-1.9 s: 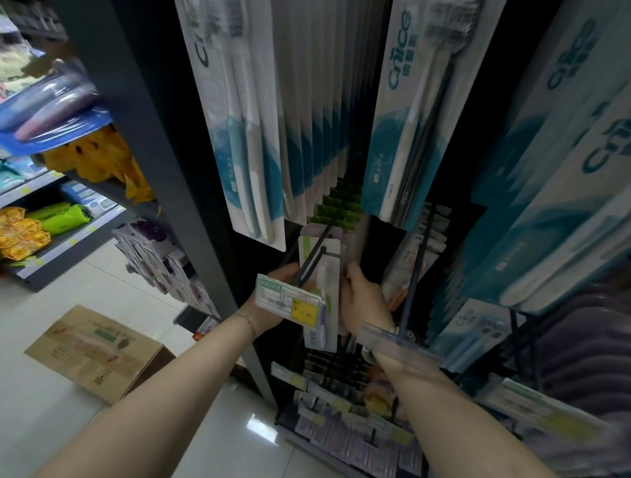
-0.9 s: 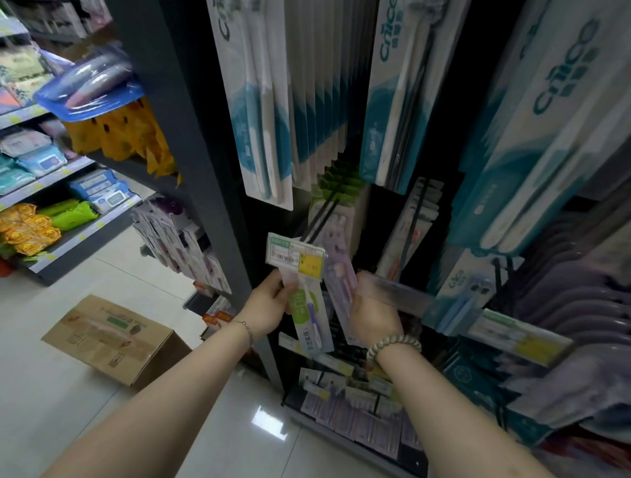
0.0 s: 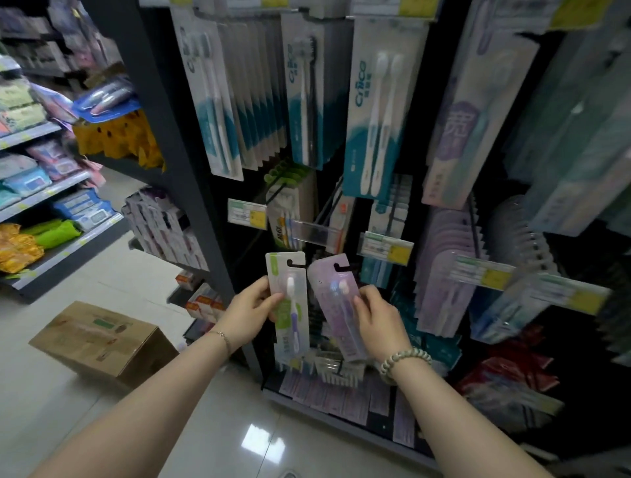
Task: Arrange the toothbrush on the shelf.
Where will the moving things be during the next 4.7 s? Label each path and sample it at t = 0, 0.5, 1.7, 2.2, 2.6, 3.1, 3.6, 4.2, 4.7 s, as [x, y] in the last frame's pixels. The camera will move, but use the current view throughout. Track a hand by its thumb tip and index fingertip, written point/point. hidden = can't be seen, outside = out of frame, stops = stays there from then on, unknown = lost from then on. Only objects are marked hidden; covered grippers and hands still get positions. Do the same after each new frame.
green and white pack with purple toothbrush: [290, 304] [369, 319] [408, 313] [408, 316] [424, 317] [484, 289] outside outside outside
lilac rounded toothbrush pack: [339, 306] [428, 323] [458, 313] [446, 297] [445, 306] stops
left hand: [281, 293]/[290, 282] [363, 303]/[377, 296] [400, 298]/[413, 293] [401, 299]/[417, 289] [418, 298]/[429, 293] [481, 265]/[488, 267] outside outside outside
right hand: [356, 297]/[358, 307] [451, 314]/[451, 328] [488, 296]/[481, 304] [481, 299]/[479, 293] [498, 314]/[494, 317] [531, 285]/[524, 286] outside outside outside

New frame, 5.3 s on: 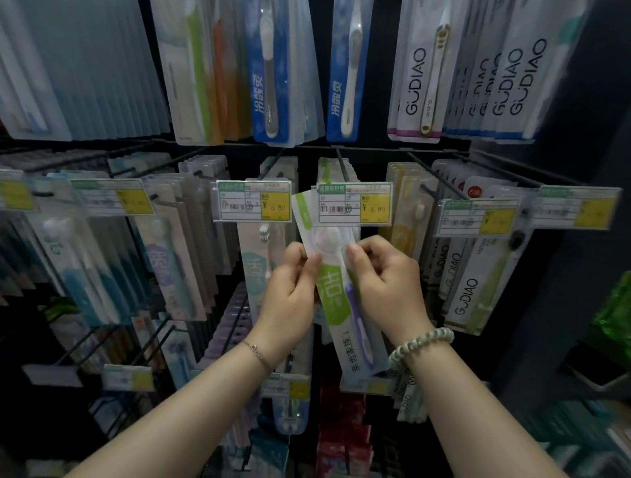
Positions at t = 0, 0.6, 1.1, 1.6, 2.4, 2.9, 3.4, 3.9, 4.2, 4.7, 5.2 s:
left hand: [322, 248]/[319, 263] [336, 245]/[327, 261] [321, 274]/[307, 266] [314, 294]/[306, 295] [187, 316]/[184, 316] [120, 330]/[112, 333] [145, 315]/[142, 314] [166, 288]/[159, 286] [172, 272]/[158, 270] [161, 260]/[155, 274] [160, 255]/[156, 271]
right hand: [351, 243]/[348, 264] [365, 247]/[361, 267] [358, 254]/[371, 286] [343, 271]/[353, 288] [189, 307]/[200, 300] [129, 320]/[144, 318] [161, 306]/[175, 307] [185, 286]/[196, 288] [182, 273]/[195, 276] [186, 262]/[194, 276] [189, 258]/[194, 271]

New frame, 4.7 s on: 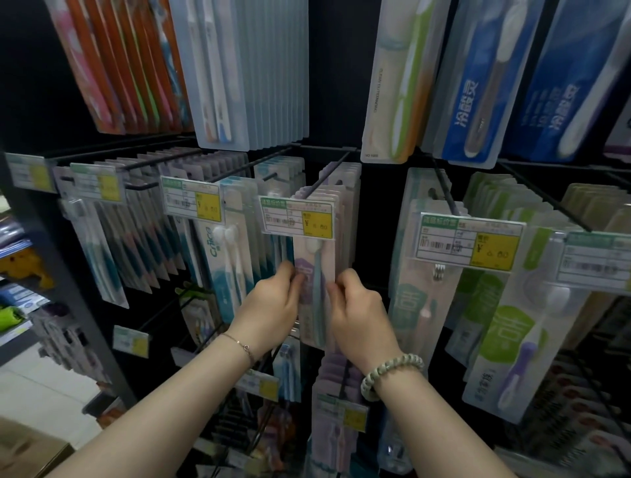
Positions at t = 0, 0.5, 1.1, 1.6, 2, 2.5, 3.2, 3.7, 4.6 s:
pink pack with teal toothbrush: [315, 276] [316, 279] [313, 284] [306, 306] [301, 310] [308, 293] [319, 283] [322, 283] [322, 268]
left hand: [300, 273]/[296, 288] [302, 269]/[298, 286] [297, 273]/[294, 290] [293, 303]/[284, 318] [288, 314]/[280, 323] [293, 297]/[292, 298] [305, 286]/[303, 287] [305, 290]/[300, 291] [225, 302]/[219, 300]
right hand: [329, 282]/[336, 298] [332, 277]/[336, 292] [327, 270]/[324, 285] [321, 294]/[321, 309] [318, 301]/[318, 318] [320, 286]/[320, 297] [333, 280]/[334, 293] [337, 285]/[336, 297] [238, 299]/[245, 297]

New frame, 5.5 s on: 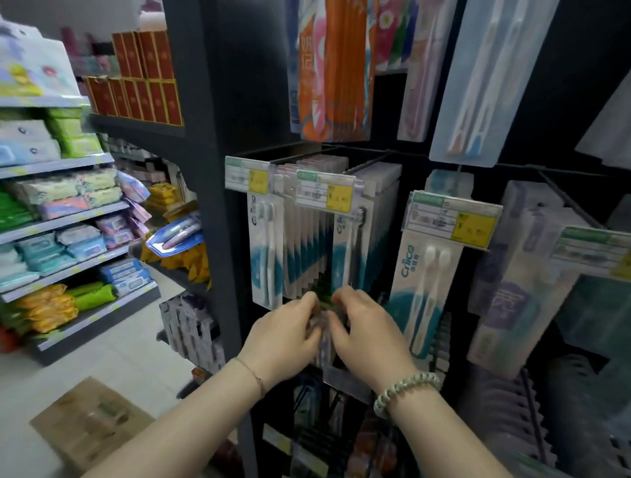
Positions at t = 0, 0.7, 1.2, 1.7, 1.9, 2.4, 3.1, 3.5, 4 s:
left hand: [325, 320]/[318, 315] [309, 294]/[302, 288] [297, 293]/[293, 287] [285, 286]/[283, 281] [275, 279]/[276, 270] [262, 253]/[246, 203] [272, 235]/[257, 193] [263, 272]/[259, 227] [284, 337]/[297, 313]
right hand: [327, 307]/[332, 306] [325, 276]/[328, 277] [321, 278]/[324, 274] [306, 277]/[315, 267] [296, 275]/[309, 260] [263, 257]/[291, 215] [253, 257]/[284, 208] [274, 279]/[289, 238] [293, 328]/[306, 307]

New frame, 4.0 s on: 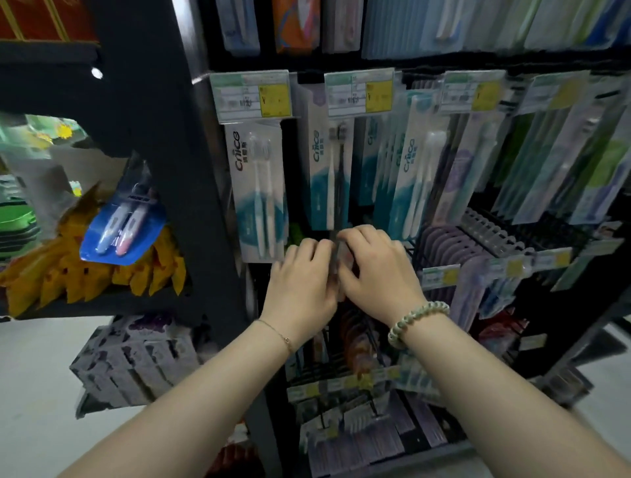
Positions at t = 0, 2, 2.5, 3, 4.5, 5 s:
left hand: [336, 273]/[333, 247] [400, 297]/[383, 269] [412, 291]/[381, 266] [405, 291]/[391, 279] unknown
right hand: [341, 260]/[338, 238] [408, 297]/[415, 266] unknown

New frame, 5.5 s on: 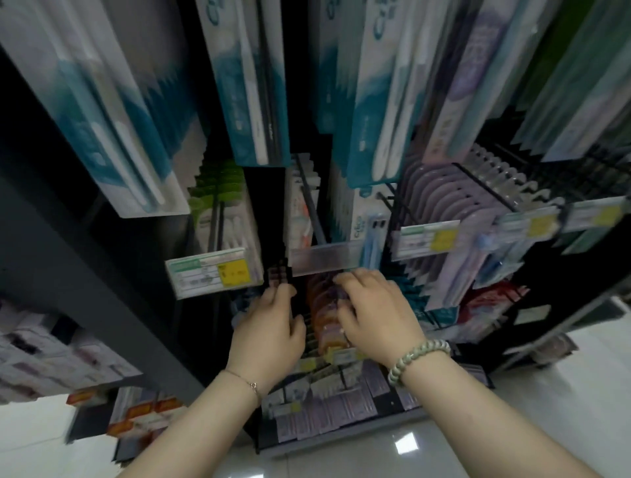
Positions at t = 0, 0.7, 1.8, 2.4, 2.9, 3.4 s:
left hand: [302, 310]/[297, 289] [496, 290]/[486, 269] [554, 258]/[521, 209] [529, 256]/[503, 222] [583, 268]/[570, 261] outside
right hand: [338, 297]/[331, 272] [526, 283]/[512, 274] [534, 248]/[543, 215] [554, 245]/[542, 226] outside/[620, 235] outside

